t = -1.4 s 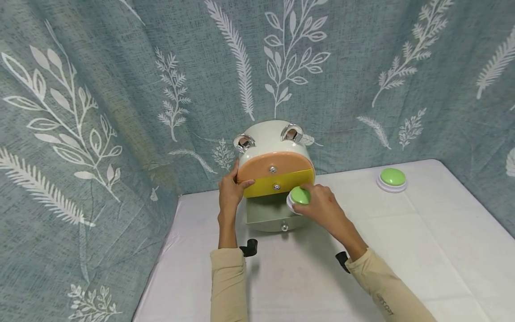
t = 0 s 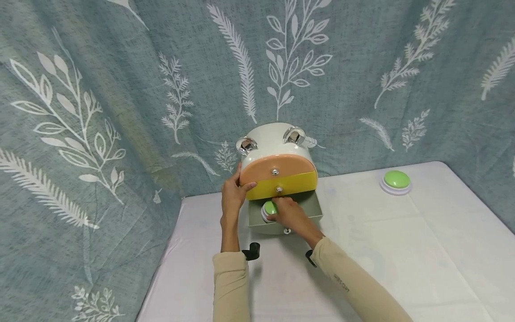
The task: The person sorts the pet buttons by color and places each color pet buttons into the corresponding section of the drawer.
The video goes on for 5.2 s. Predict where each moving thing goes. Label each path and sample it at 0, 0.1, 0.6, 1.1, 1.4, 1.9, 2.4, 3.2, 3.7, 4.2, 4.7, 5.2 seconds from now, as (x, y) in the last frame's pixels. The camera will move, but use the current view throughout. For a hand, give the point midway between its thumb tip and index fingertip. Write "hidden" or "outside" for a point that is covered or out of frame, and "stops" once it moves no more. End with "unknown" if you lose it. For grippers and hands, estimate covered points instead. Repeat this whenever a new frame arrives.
green pet button with white base: (396, 182) (396, 182) (396, 182) (396, 182) (396, 182) (396, 182) (394, 179) (395, 191) (377, 192) (335, 195) (304, 203) (293, 211)
right hand: (259, 212) (260, 211) (270, 201) (312, 191) (344, 188) (375, 180) (375, 180) (376, 190) (361, 190) (319, 193) (290, 202) (280, 212)

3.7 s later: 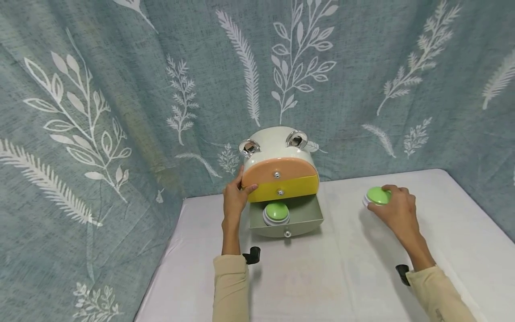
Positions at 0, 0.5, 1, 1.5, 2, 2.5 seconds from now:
green pet button with white base: (378, 198) (336, 199) (305, 206) (294, 214) stops
right hand: (362, 195) (321, 197) (292, 205) (281, 215) (283, 215) unknown

